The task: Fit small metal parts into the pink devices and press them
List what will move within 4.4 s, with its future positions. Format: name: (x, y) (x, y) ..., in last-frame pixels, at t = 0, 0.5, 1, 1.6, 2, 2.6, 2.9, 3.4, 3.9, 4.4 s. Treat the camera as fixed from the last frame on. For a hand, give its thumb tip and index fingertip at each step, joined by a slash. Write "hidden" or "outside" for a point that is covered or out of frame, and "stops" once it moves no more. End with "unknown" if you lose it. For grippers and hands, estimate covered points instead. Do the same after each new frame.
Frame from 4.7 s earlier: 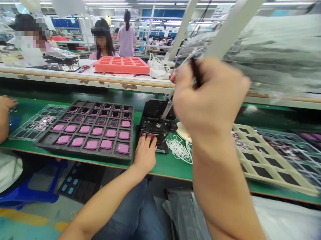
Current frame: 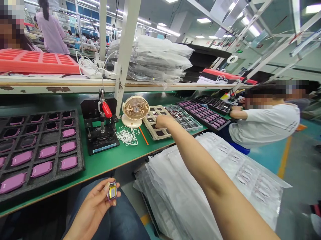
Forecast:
black tweezers: hidden hidden (127, 177) (126, 190) (124, 186) (122, 179) (146, 182) (261, 179) (267, 177) (156, 194)
pink device: (112, 191) (112, 184) (102, 175) (104, 171) (106, 170) (105, 173) (112, 173) (122, 184) (134, 196) (137, 199)
pink back cover: hidden hidden hidden hidden hidden hidden hidden hidden (256, 184) (138, 190)
left hand: (110, 184)/(114, 179) (111, 177)/(113, 170) (100, 172)/(99, 169) (105, 173)/(102, 171) (106, 176)/(101, 173) (102, 178)/(101, 170) (107, 174)/(106, 168) unknown
right hand: (154, 125)/(156, 122) (157, 121)/(159, 120) (111, 173)/(110, 171) (114, 177)/(109, 174) (111, 180)/(108, 176) (106, 181)/(109, 177) (134, 177)/(133, 186) (253, 183)/(255, 185) (256, 181)/(264, 185) (138, 191)/(138, 196)

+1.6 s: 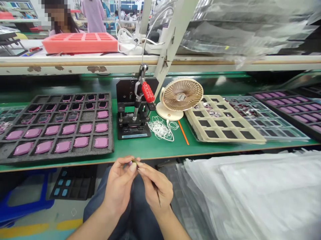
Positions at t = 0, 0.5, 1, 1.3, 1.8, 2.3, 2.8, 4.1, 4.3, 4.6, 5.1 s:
black tweezers: (157, 192) (155, 186) (153, 178) (184, 193) outside outside (197, 213) (167, 216) (160, 218) (163, 201) (161, 180)
pink device: (134, 164) (135, 164) (134, 166) (140, 169) (148, 183) (158, 199) (167, 211) (146, 185) (146, 186) (144, 184) (148, 177)
pink back cover: hidden hidden hidden hidden hidden outside (170, 196) (147, 186) (147, 185) (144, 183) (148, 177)
right hand: (142, 171)/(139, 168) (139, 173)/(137, 169) (134, 174)/(137, 169) (168, 181)/(164, 190) outside outside (172, 199)/(169, 202) (152, 198)/(149, 191) (152, 197)/(148, 188) (147, 191)/(149, 179) (151, 176)/(155, 190)

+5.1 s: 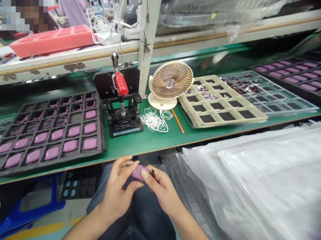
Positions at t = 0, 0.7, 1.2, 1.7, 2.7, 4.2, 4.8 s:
black tweezers: (152, 173) (149, 118) (144, 24) hidden hidden (184, 120) (141, 164)
red-handled press lever: (121, 84) (122, 88) outside (126, 90) stops
pink device: hidden hidden (126, 123) (128, 122) (73, 116) (72, 119) (72, 119)
pink device: (139, 173) (131, 138) (134, 143) (123, 145) (126, 121) hidden hidden
pink device: (61, 121) (61, 121) (61, 121) (61, 121) (61, 121) (60, 122) (94, 162)
pink back cover: (139, 172) (131, 138) (134, 143) (123, 145) (126, 121) hidden hidden
left hand: (138, 178)/(139, 164) (132, 138)/(135, 138) (133, 143)/(137, 142) (121, 148)/(124, 140) (133, 133)/(132, 120) (67, 120)/(64, 118) (92, 157)/(98, 145)
right hand: (141, 171)/(148, 184) (123, 92)/(108, 84) (128, 27)/(122, 11) (129, 126)/(126, 121) (75, 123)/(75, 117) (158, 105)/(145, 106) (130, 166)/(131, 160)

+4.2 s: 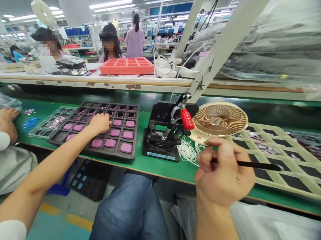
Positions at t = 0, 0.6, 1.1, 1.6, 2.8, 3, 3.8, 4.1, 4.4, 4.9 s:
black tweezers: (248, 165) (177, 188) (170, 205) (174, 214) (253, 160) (295, 136) (302, 139) (306, 140) (309, 162) (166, 206)
pink device: (106, 121) (133, 164) (143, 180) (144, 181) (150, 191) (159, 198) (153, 206) (153, 201) (158, 183) (149, 176)
left hand: (112, 122)/(109, 119) (135, 160)/(137, 152) (149, 180)/(150, 173) (150, 181)/(151, 173) (148, 183)/(154, 181) (157, 189)/(161, 187) (152, 195)/(156, 195) (153, 191)/(156, 189) (154, 176)/(155, 167) (149, 178)/(145, 167)
right hand: (220, 143)/(203, 138) (164, 184)/(167, 179) (151, 191)/(151, 187) (152, 194)/(151, 190) (241, 150)/(226, 150) (275, 139)/(280, 144) (263, 145)/(273, 144) (288, 137)/(296, 141) (263, 149)/(266, 145) (154, 187)/(152, 185)

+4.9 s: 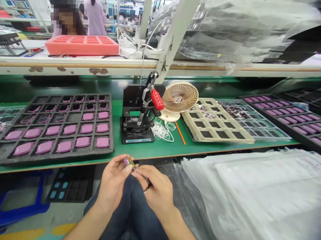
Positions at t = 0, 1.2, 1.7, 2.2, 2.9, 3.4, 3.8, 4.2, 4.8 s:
black tweezers: (148, 186) (216, 239) outside outside (174, 191) (171, 216) (168, 217) (154, 209) (157, 208)
pink device: (130, 164) (140, 181) hidden hidden (148, 195) (146, 185) (144, 184) (142, 179) (143, 185)
pink back cover: hidden hidden outside outside (155, 190) (147, 185) (145, 184) (143, 178) (143, 185)
left hand: (130, 166)/(125, 156) (139, 176)/(138, 170) unknown
right hand: (136, 173)/(133, 172) (197, 215)/(191, 215) outside outside (161, 190)/(154, 190) (152, 197)/(150, 189) (150, 195)/(147, 186) (148, 191)/(145, 180) (146, 190)/(143, 188)

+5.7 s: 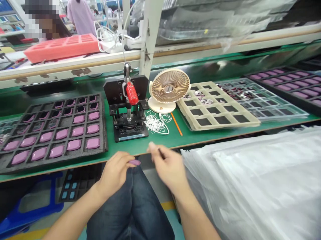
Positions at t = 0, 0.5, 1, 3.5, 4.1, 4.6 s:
black tweezers: (161, 153) (161, 67) hidden (175, 125) (142, 149) (132, 178)
red-handled press lever: (132, 93) (128, 30) (135, 93) stops
pink device: hidden (128, 124) (128, 125) (65, 121) stops
pink device: (134, 162) (135, 140) (124, 150) hidden hidden hidden
pink device: (52, 125) (52, 125) (52, 125) hidden (50, 124) (99, 164)
pink back cover: hidden (128, 124) (128, 125) (65, 121) stops
pink back cover: (134, 162) (135, 140) (124, 150) hidden hidden hidden
left hand: (132, 161)/(137, 158) (135, 141)/(139, 139) (121, 153)/(125, 146) (59, 122)/(55, 118) (57, 122)/(57, 118) (97, 159)/(102, 151)
right hand: (149, 143)/(148, 154) (148, 61)/(138, 49) (132, 128)/(126, 122) (149, 106)/(145, 104) (143, 143)/(134, 146) (120, 171)/(113, 167)

